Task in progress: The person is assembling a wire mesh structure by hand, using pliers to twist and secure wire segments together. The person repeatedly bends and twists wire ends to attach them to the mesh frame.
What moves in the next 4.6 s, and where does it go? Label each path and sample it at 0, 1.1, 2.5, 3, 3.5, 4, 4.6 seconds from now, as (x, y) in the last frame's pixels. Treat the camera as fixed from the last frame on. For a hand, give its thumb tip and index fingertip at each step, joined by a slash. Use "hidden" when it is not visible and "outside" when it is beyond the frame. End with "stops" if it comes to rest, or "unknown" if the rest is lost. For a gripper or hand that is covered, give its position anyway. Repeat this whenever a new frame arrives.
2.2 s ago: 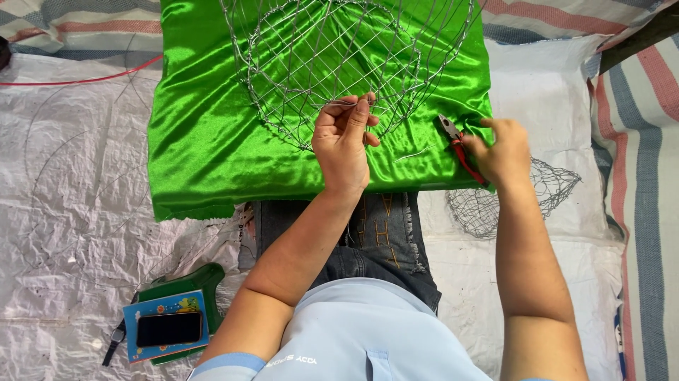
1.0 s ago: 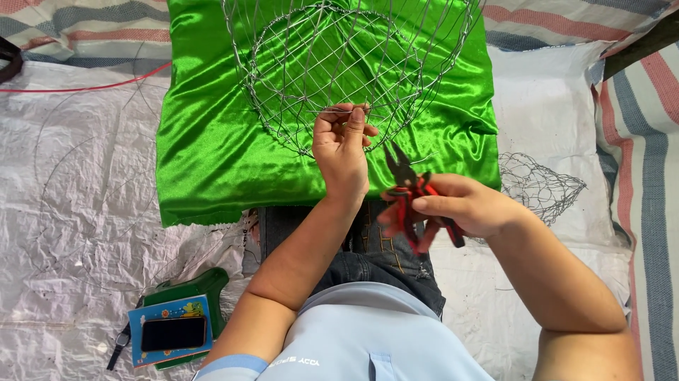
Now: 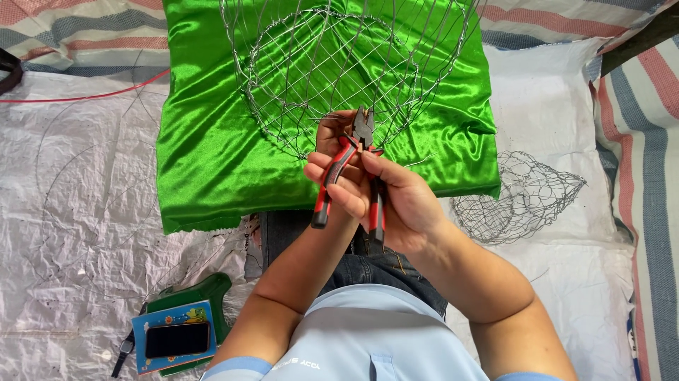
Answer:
red and black pliers: (359, 159) (380, 157) (392, 172) (391, 172) (393, 161) stops
right hand: (362, 154)/(329, 152) (372, 155)/(366, 166) (394, 177)/(368, 176) (392, 178)/(366, 174) (396, 163)/(370, 166) (392, 160)/(377, 168) (396, 164)/(376, 170)

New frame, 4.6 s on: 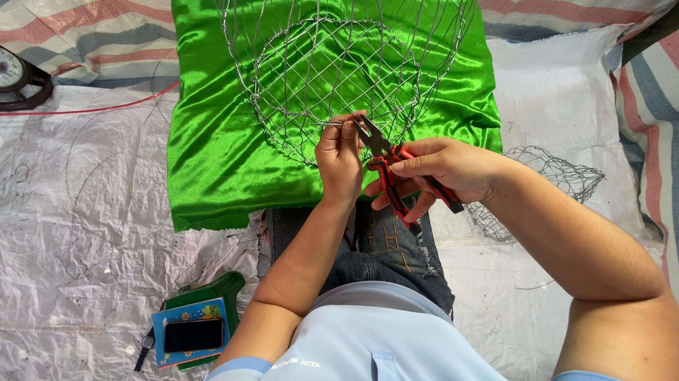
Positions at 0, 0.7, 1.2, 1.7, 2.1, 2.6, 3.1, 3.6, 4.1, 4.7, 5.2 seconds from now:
red and black pliers: (393, 161) (387, 159) (390, 158) (389, 154) (405, 157) (400, 156) (399, 155) (405, 140) (409, 142) (414, 175) (400, 175)
right hand: (393, 168)/(375, 173) (381, 161)/(369, 174) (385, 158)/(370, 171) (384, 156)/(371, 166) (399, 157)/(394, 173) (395, 160)/(390, 174) (398, 160)/(393, 174) (408, 148)/(405, 129) (432, 151)/(414, 124) (415, 183)/(394, 182) (406, 175)/(378, 178)

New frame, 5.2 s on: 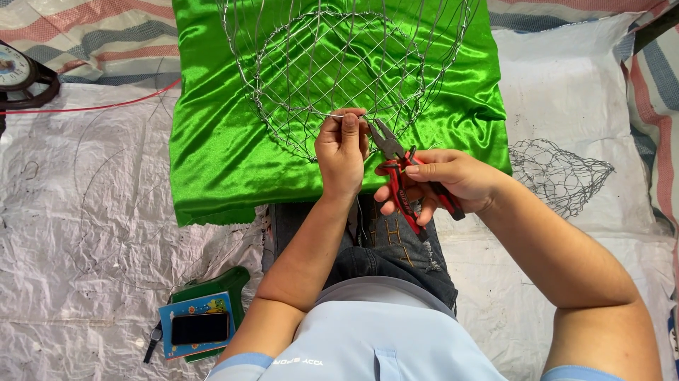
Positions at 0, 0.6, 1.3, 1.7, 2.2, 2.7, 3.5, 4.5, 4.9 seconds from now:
red and black pliers: (404, 169) (398, 178) (388, 161) (386, 159) (395, 151) (385, 155) (382, 157) (390, 150) (396, 156)
long thin binding wire: (360, 206) (353, 210) (355, 215) (362, 213) (342, 213) (332, 210) (323, 219) stops
left hand: (348, 114)/(362, 112) (347, 118)/(361, 116) (345, 115)/(362, 114) (344, 113)/(356, 121) (338, 106)/(355, 128) (337, 106)/(354, 136) (333, 106)/(352, 144) stops
right hand: (410, 170)/(382, 173) (406, 185)/(372, 181) (381, 179)/(378, 143) (376, 176)/(370, 146) (390, 165)/(383, 132) (383, 167)/(358, 152) (375, 173)/(365, 141) (395, 156)/(387, 125) (394, 175)/(386, 139)

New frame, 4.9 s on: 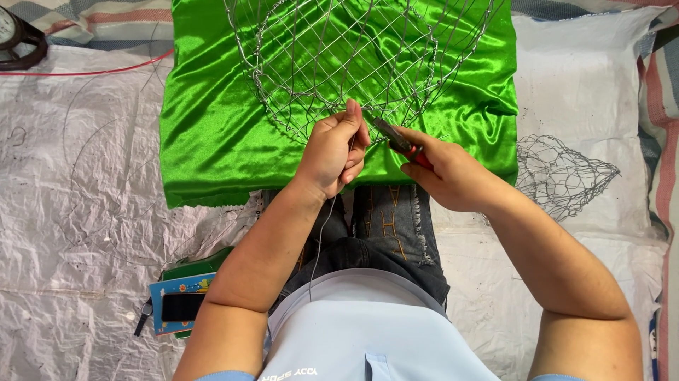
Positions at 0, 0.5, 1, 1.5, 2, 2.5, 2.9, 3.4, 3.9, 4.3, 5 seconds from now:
red and black pliers: (412, 151) (411, 146) (410, 141) (411, 142) (425, 151) (421, 166) (417, 172) (425, 170) (416, 149) (422, 153) (431, 147)
short wire piece: hidden hidden hidden hidden hidden (301, 161) (244, 135) (259, 126) stops
long thin binding wire: (329, 213) (336, 213) (342, 206) (337, 205) hidden hidden hidden hidden (356, 199) (360, 198) hidden
left hand: (352, 98)/(368, 140) (351, 101)/(378, 137) (355, 104)/(378, 134) (359, 107)/(373, 121) (350, 116)/(376, 112) (322, 156)/(337, 159) (264, 145)/(268, 167) (367, 132)/(365, 117) (370, 138)/(371, 124) (384, 137)/(384, 126) (386, 137)/(382, 125)
right hand: (408, 171)/(402, 132) (402, 160)/(396, 123) (401, 154)/(393, 117) (399, 151)/(393, 115) (418, 165)/(412, 130) (417, 178)/(410, 145) (411, 187)/(407, 158) (418, 185)/(415, 155) (414, 172)/(409, 137) (419, 168)/(406, 155) (428, 166)/(421, 126)

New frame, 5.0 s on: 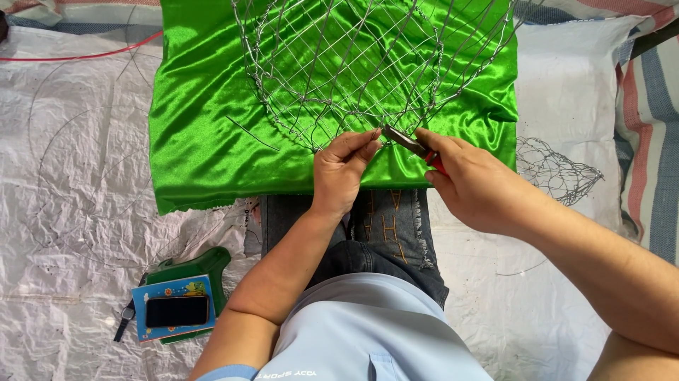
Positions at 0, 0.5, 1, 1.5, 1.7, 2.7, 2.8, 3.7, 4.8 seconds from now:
red and black pliers: (426, 156) (419, 149) (418, 145) (427, 152) (430, 152) (421, 144) (420, 144) (415, 154) (415, 169)
left hand: (381, 143)/(376, 131) (379, 146)/(375, 135) (376, 144)/(374, 133) (382, 142)/(391, 141) (377, 142)/(385, 135) (368, 148)/(370, 135) (366, 146)/(369, 135) (363, 149)/(368, 143) (365, 157)/(367, 147)
right hand: (424, 174)/(417, 133) (418, 165)/(413, 137) (417, 165)/(410, 147) (418, 174)/(414, 165) (419, 174)/(420, 162) (415, 164)/(410, 145) (417, 164)/(412, 144) (412, 166)/(410, 147) (412, 192)/(408, 173)

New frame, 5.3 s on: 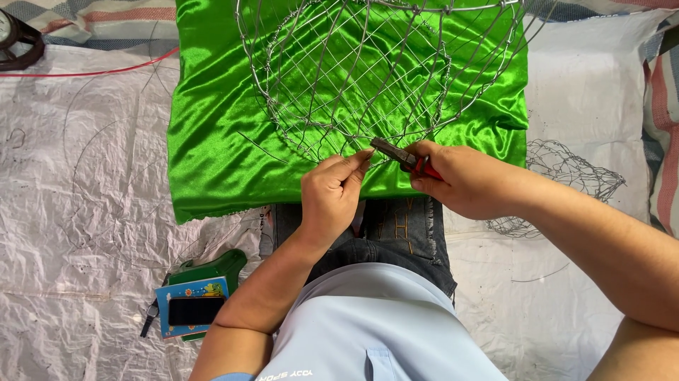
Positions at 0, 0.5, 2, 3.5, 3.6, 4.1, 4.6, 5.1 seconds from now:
red and black pliers: (417, 165) (419, 165) (438, 167) (417, 163) (417, 163) (417, 162) (419, 159) (419, 166)
long thin binding wire: hidden (302, 221) (328, 237) (311, 215) (310, 215) hidden hidden hidden
right hand: (412, 186)/(417, 171) (417, 183)/(418, 165) (432, 182)/(424, 146) (422, 182)/(411, 136) (423, 179)/(411, 136) (430, 178)/(414, 138) (430, 172)/(415, 146) (427, 183)/(413, 138)

